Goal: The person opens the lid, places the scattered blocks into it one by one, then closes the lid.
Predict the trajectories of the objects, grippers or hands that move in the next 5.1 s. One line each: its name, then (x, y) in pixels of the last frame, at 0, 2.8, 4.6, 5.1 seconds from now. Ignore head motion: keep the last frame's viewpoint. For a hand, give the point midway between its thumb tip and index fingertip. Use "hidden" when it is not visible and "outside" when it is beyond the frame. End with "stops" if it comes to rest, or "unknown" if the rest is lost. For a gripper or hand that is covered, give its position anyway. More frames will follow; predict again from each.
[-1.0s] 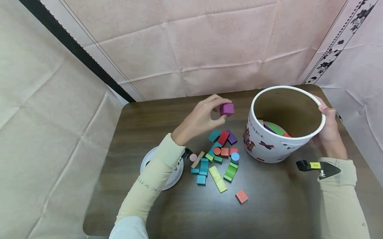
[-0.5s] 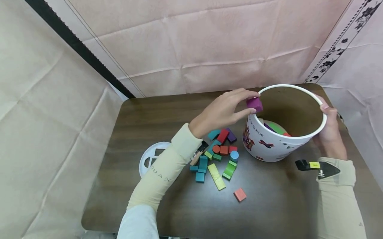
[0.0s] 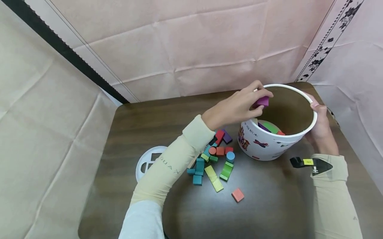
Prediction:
teal half-round block: hidden (210, 133) (240, 99) (268, 110)
left hand: (266, 103) (211, 130) (243, 100) (268, 110)

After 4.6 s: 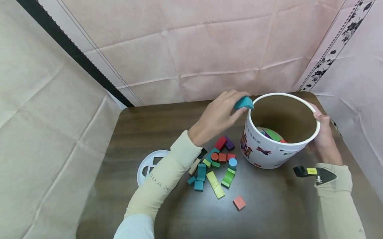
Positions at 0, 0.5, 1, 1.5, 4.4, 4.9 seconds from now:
teal half-round block: (244, 103) (270, 115) (272, 124) hidden hidden hidden
small lime green block: (206, 163) (206, 163) (206, 163) hidden (203, 152) (221, 126)
left hand: (247, 104) (270, 115) (273, 124) (267, 134) (205, 154) (222, 128)

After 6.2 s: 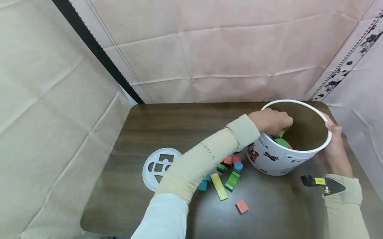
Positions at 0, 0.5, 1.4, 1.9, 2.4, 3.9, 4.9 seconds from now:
pale pink cylinder block: hidden hidden hidden (195, 163) hidden (198, 157) (229, 132)
left hand: (281, 133) (275, 137) (281, 125) (240, 141) (201, 160) (198, 160) (230, 136)

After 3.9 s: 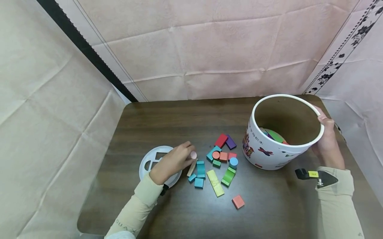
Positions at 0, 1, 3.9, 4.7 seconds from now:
pale pink cylinder block: (193, 155) (223, 129) hidden hidden
left hand: (193, 157) (224, 133) (264, 118) unknown

